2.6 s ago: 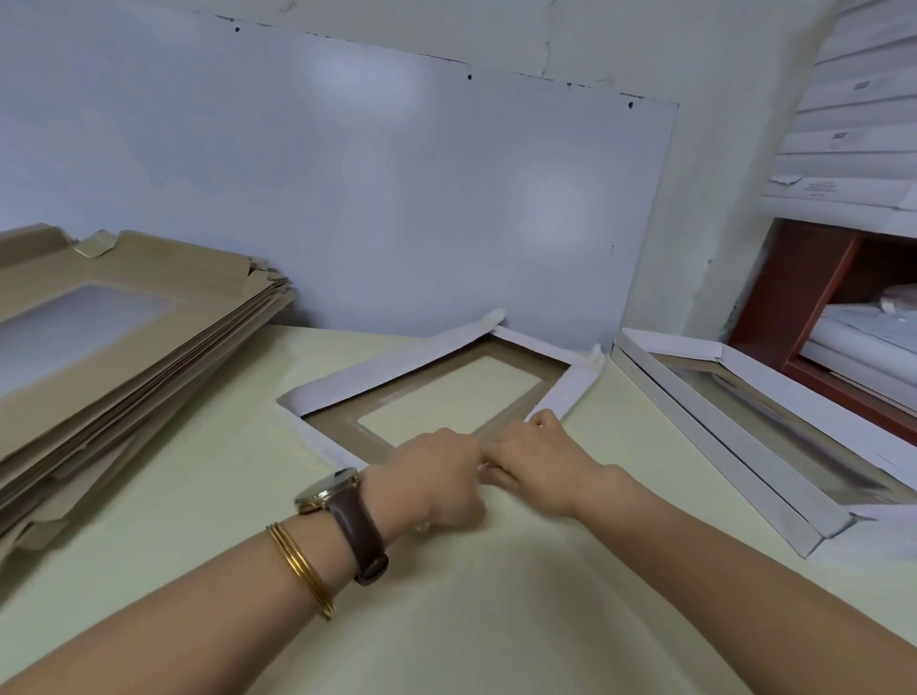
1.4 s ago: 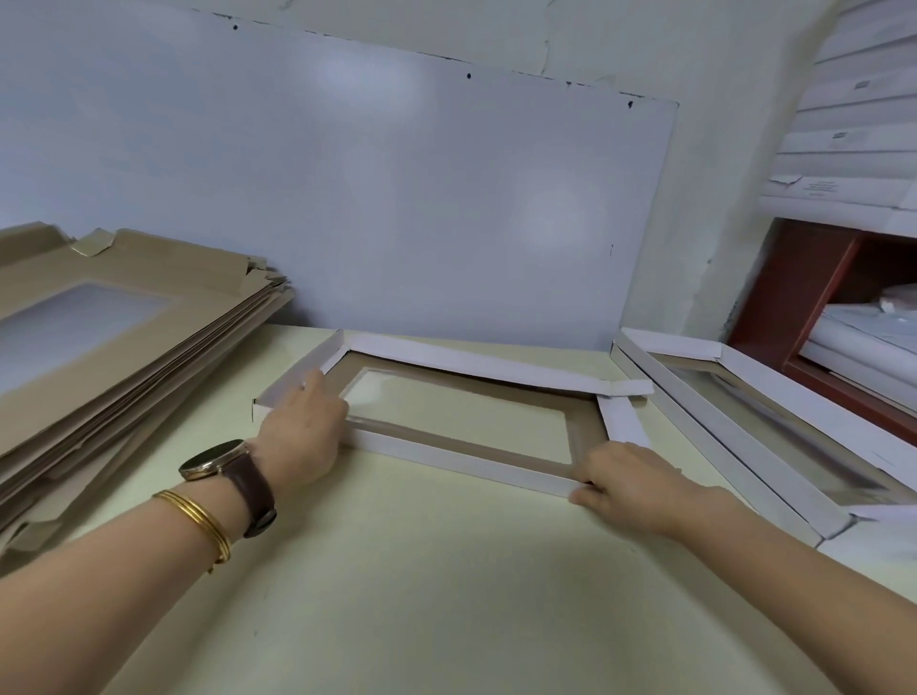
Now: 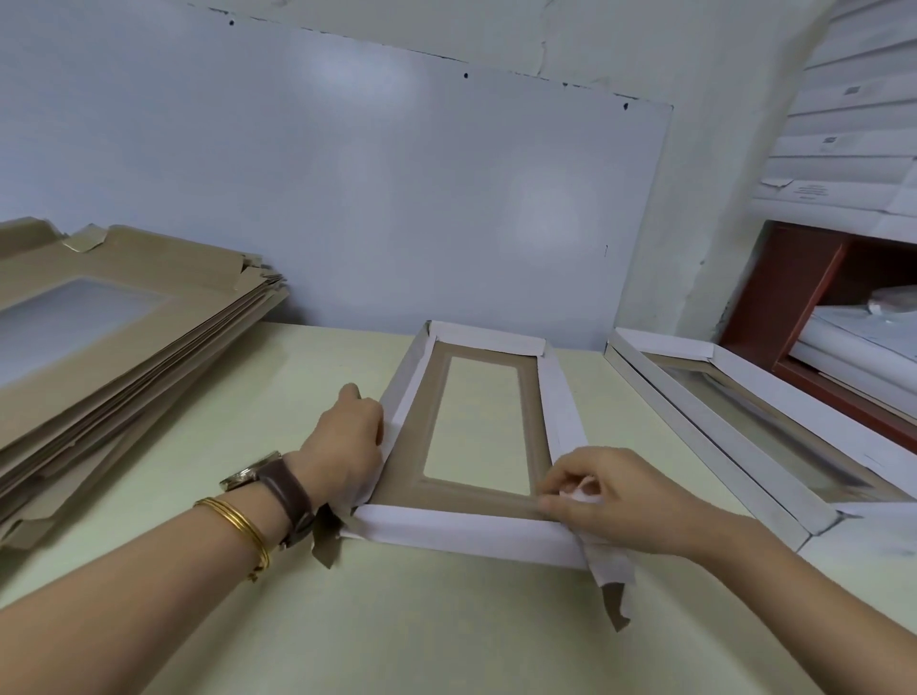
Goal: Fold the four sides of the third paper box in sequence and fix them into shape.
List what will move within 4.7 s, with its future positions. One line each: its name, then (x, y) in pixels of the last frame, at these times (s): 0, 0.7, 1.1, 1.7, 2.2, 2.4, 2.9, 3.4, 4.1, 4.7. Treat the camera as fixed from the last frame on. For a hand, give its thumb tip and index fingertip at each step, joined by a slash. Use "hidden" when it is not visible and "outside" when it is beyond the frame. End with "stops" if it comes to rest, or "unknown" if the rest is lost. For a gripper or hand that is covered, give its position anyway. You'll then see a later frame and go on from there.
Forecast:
white cardboard box with window: (480, 426) (481, 424) (481, 414) (481, 415) (481, 416) (481, 416) (481, 417) (482, 414) (478, 396) (479, 396)
left hand: (359, 439)/(370, 439) (440, 506)/(422, 501) (422, 562)/(429, 507) (390, 534)/(404, 497) (435, 500)/(388, 506) (408, 548)/(389, 551) (394, 568)/(394, 504) (390, 568)/(377, 495) (413, 526)/(376, 450) (408, 523)/(370, 456)
right hand: (537, 501)/(542, 501) (559, 548)/(537, 544) (553, 546)/(540, 527) (554, 536)/(548, 518) (567, 527)/(588, 549) (591, 559)/(590, 579) (639, 600)/(587, 533) (652, 559)/(600, 543) (615, 496)/(591, 495) (593, 484)/(597, 491)

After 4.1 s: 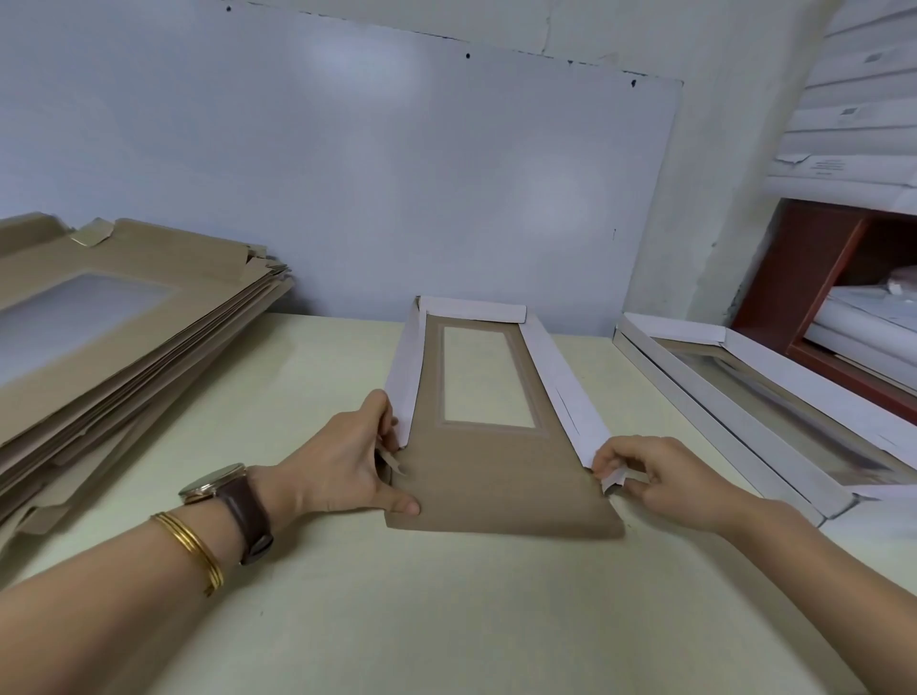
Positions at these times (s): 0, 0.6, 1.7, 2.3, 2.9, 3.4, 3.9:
left hand: (420, 512)/(382, 438) (414, 509)/(376, 443) (407, 508)/(398, 436) (372, 457)/(395, 452) (383, 449)/(381, 448) (372, 441)/(385, 438) (414, 428)/(402, 420)
right hand: (624, 481)/(599, 481) (601, 469)/(605, 477) (596, 455)/(572, 462) (590, 456)/(566, 458) (578, 459)/(554, 437) (576, 462)/(554, 438) (600, 478)/(556, 436)

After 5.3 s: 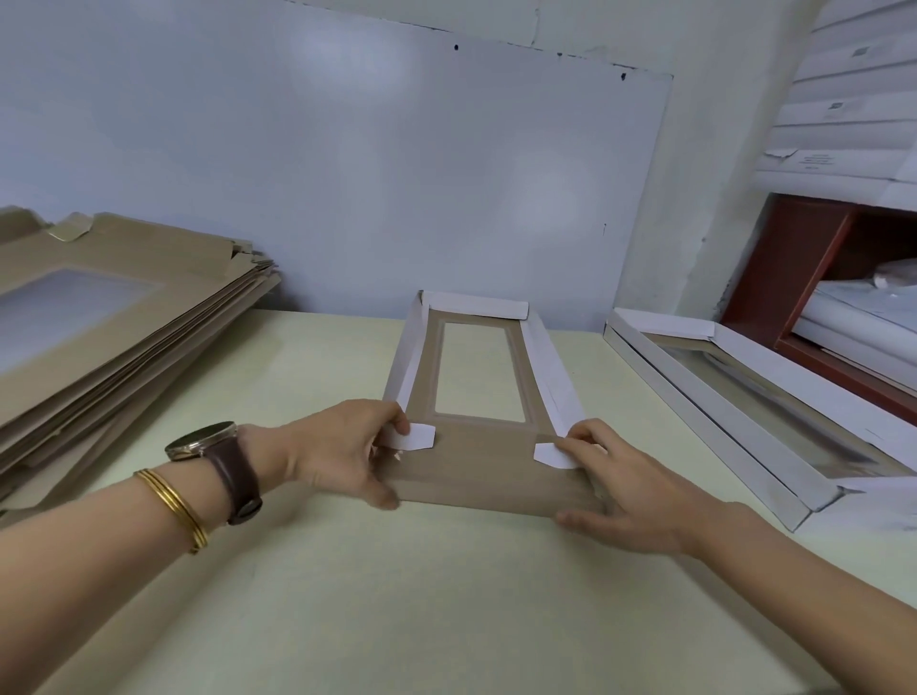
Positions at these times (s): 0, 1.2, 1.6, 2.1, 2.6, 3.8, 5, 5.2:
left hand: (395, 499)/(406, 432) (400, 421)/(402, 395) (404, 426)/(416, 411) (402, 423)/(416, 414) (396, 421)/(413, 420) (406, 422)/(421, 411) (393, 422)/(411, 421) (390, 422)/(409, 422)
right hand: (556, 509)/(551, 452) (577, 433)/(565, 417) (567, 442)/(558, 423) (574, 439)/(557, 420) (569, 450)/(551, 414) (566, 440)/(541, 424) (562, 461)/(543, 419) (560, 464)/(536, 426)

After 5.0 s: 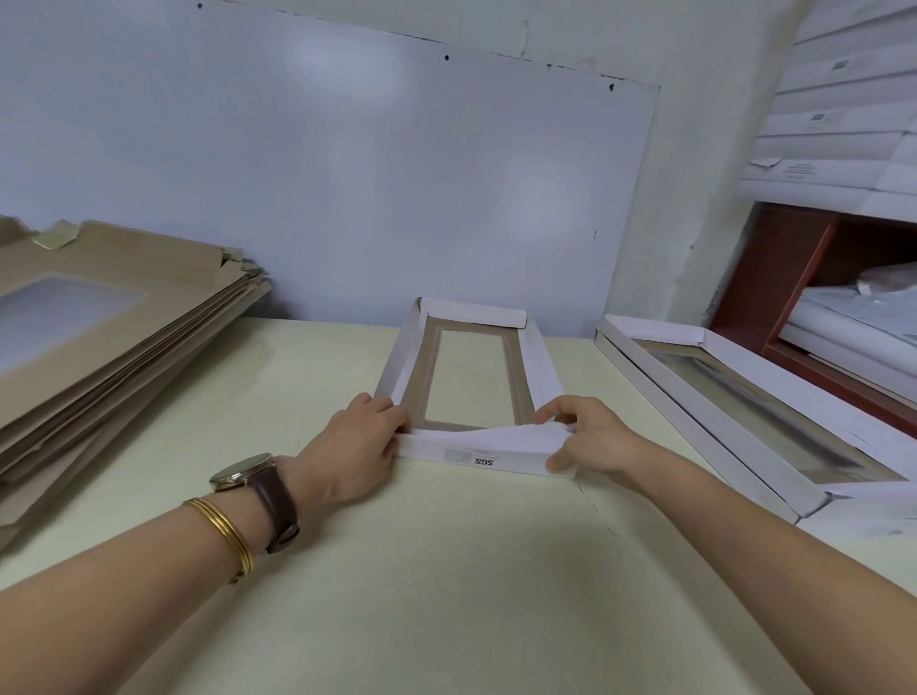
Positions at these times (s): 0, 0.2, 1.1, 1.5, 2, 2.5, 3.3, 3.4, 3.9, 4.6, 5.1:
white cardboard box with window: (471, 381) (471, 382) (473, 384) (473, 385) (463, 394) (468, 398) (467, 399) (466, 399) (470, 401) (466, 402) (462, 408)
left hand: (384, 431)/(402, 430) (381, 431)/(400, 431) (395, 431)/(395, 443) (414, 438)/(399, 452) (522, 477)/(517, 476) (528, 487)/(521, 499) (523, 489)/(510, 504) (524, 490)/(511, 505) (526, 492)/(515, 506) (516, 487)/(511, 490) (374, 403)/(374, 393)
right hand: (554, 469)/(535, 427) (552, 472)/(528, 434) (561, 460)/(568, 468) (566, 461)/(582, 456) (556, 487)/(560, 497) (575, 469)/(578, 455) (566, 469)/(561, 453) (578, 468)/(572, 453) (595, 473)/(580, 473) (520, 497)/(528, 482) (525, 499)/(501, 509)

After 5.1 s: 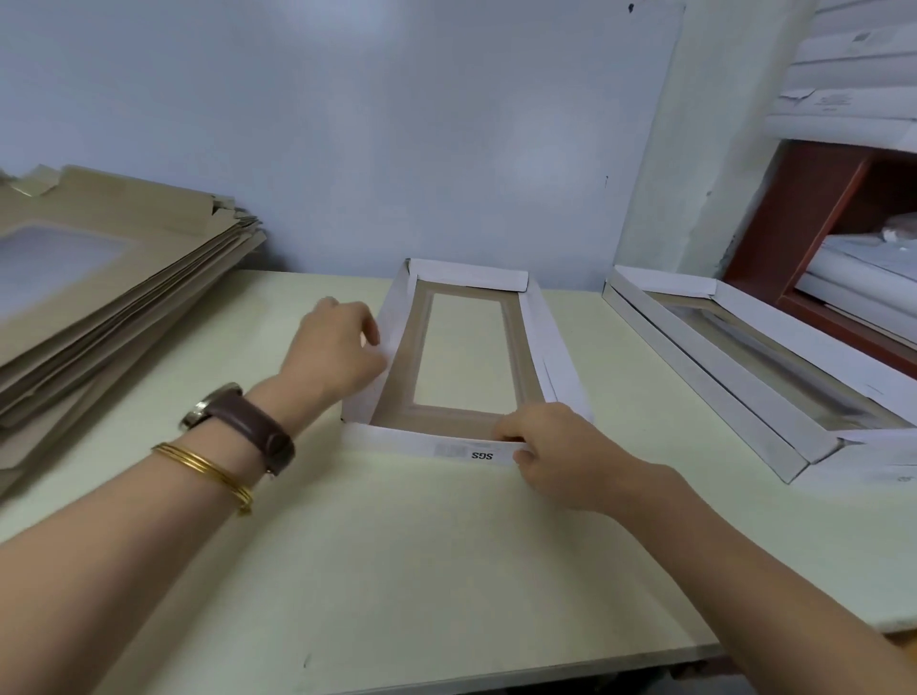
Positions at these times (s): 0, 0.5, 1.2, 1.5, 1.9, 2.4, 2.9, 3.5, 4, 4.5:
left hand: (374, 351)/(374, 341) (363, 391)/(376, 393) (381, 404)/(377, 394) (377, 398)/(377, 392) (382, 398)/(374, 399) (358, 429)/(373, 418) (369, 417)/(376, 401) (365, 422)/(377, 400) (367, 424)/(373, 411) (387, 421)/(394, 416)
right hand: (529, 446)/(505, 455) (409, 443)/(403, 448) (407, 443)/(404, 454) (405, 445)/(398, 454) (396, 439)/(388, 432) (402, 440)/(422, 456) (452, 437)/(469, 449) (530, 393)/(531, 380) (579, 436)/(603, 441) (585, 412)/(584, 409)

